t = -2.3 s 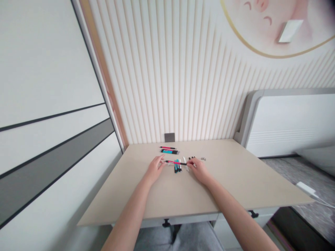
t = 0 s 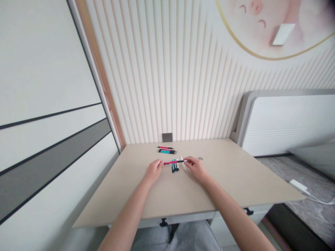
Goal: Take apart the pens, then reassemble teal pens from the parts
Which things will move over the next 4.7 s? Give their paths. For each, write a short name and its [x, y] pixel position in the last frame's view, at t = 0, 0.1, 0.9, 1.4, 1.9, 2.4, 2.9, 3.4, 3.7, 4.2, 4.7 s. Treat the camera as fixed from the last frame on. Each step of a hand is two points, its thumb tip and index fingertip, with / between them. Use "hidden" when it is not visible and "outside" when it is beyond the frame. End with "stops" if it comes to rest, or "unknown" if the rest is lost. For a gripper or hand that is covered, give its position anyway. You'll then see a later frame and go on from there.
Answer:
right hand: [185, 163]/[183, 161] [185, 163]/[183, 161] [200, 159]/[198, 160] [202, 159]/[200, 160] [202, 161]/[199, 160] [202, 161]/[199, 160] [185, 162]/[181, 163] [185, 163]/[185, 172] [185, 163]/[185, 171] [184, 164]/[183, 170] [182, 168]/[182, 164]

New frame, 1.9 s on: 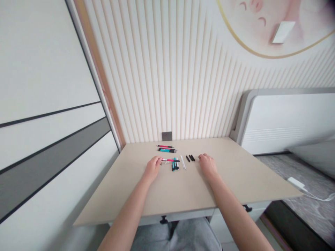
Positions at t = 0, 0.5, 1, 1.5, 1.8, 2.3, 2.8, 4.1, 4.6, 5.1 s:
pink pen barrel: [170, 160] [169, 161] [172, 162] [173, 162] [173, 163] [171, 162] [171, 164] [169, 163] [163, 158] [173, 168]
black pen grip: hidden hidden hidden hidden hidden hidden hidden [185, 166] [184, 173] [184, 174]
white pen refill: hidden hidden hidden hidden hidden hidden hidden [178, 165] [175, 175] [175, 176]
left hand: [161, 158]/[163, 161] [161, 159]/[163, 161] [163, 160]/[165, 161] [165, 161]/[166, 163] [166, 162]/[164, 168] [163, 160]/[163, 167] [164, 161]/[164, 168] [162, 160]/[163, 164] [157, 157]/[158, 161] [169, 165]/[169, 167]
right hand: [202, 159]/[199, 159] [202, 159]/[199, 158] [184, 161]/[181, 162] [184, 161]/[185, 170] [185, 162]/[185, 169] [184, 163]/[182, 169] [182, 166]/[181, 162] [181, 166]/[179, 167] [179, 175]/[178, 177] [178, 173]/[178, 174]

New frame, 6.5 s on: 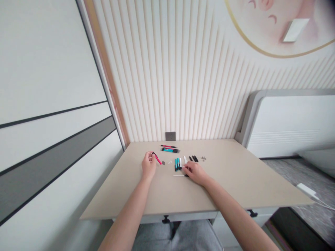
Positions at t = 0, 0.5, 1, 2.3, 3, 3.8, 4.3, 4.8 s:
pink pen barrel: [158, 159] [160, 162] [161, 163] [184, 152] [187, 159] [181, 164] stops
left hand: [154, 154]/[154, 153] [157, 157]/[158, 155] [158, 157]/[160, 156] [169, 163]/[171, 159] [175, 171]/[180, 169] stops
right hand: [184, 168]/[185, 173] [178, 160]/[180, 163] [174, 160]/[174, 160] [184, 157]/[183, 157] [186, 161]/[185, 160] [184, 165]/[182, 166] [181, 169]/[180, 168] [181, 170]/[180, 168]

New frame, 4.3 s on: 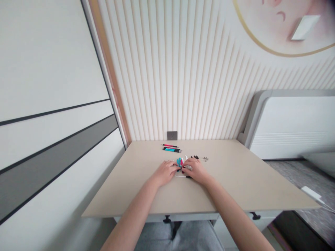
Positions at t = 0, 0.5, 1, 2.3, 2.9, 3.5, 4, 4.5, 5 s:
black pen grip: [188, 177] [188, 177] [188, 177] [186, 165] [191, 161] [188, 164] [199, 158] [191, 163] [190, 166]
white pen refill: [181, 176] [181, 176] [181, 176] [177, 163] [176, 156] [183, 161] [196, 154] [186, 160] [186, 161]
left hand: [176, 171]/[182, 169] [177, 172]/[181, 170] [177, 171]/[181, 170] [172, 162]/[173, 163] [169, 159]/[169, 161] [181, 171]/[181, 169] [177, 172]/[181, 169] [179, 171]/[184, 170] [179, 170]/[184, 169]
right hand: [183, 169]/[182, 168] [183, 170]/[182, 167] [183, 169]/[183, 170] [184, 165]/[184, 169] [189, 161]/[186, 162] [185, 164]/[180, 163] [195, 156]/[192, 156] [189, 163]/[185, 163] [187, 165]/[184, 166]

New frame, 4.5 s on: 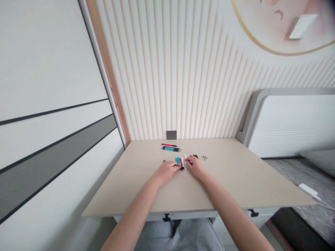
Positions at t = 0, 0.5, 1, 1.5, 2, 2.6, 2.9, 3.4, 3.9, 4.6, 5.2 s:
left hand: [178, 170]/[183, 169] [178, 170]/[183, 169] [177, 170]/[183, 168] [177, 171]/[183, 169] [176, 170]/[183, 168] [177, 170]/[183, 169] [177, 170]/[183, 168] [176, 170]/[181, 167] [180, 171]/[178, 169] [177, 167]/[178, 167] [160, 161]/[159, 163]
right hand: [188, 162]/[184, 162] [186, 164]/[183, 166] [187, 165]/[183, 166] [191, 162]/[187, 162] [189, 165]/[184, 165] [189, 165]/[184, 165] [189, 165]/[185, 166] [186, 162]/[183, 160] [178, 166]/[177, 163] [178, 166]/[176, 163] [187, 162]/[183, 157]

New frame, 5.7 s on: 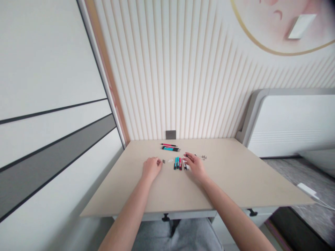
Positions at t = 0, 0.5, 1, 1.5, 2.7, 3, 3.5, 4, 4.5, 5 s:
black pen grip: hidden [202, 152] [199, 155] [196, 156] [195, 156] hidden hidden hidden hidden hidden
teal pen with black grip: [171, 149] [171, 149] [171, 149] [171, 149] [171, 149] [171, 149] [171, 149] [170, 150] [171, 149] [175, 157]
left hand: [161, 163]/[160, 164] [162, 163]/[160, 165] [161, 164]/[161, 164] [162, 163]/[160, 164] [161, 163]/[161, 165] [162, 162]/[161, 164] [167, 163]/[165, 156] [167, 162]/[168, 161] [166, 163]/[167, 161] [167, 160]/[166, 151]
right hand: [185, 157]/[184, 153] [203, 148]/[203, 148] [199, 152]/[198, 149] [193, 156]/[192, 153] [190, 162]/[186, 162] [187, 160]/[184, 161] [179, 152]/[176, 151] [179, 151]/[177, 152] [178, 151]/[178, 152] [186, 158]/[184, 160]

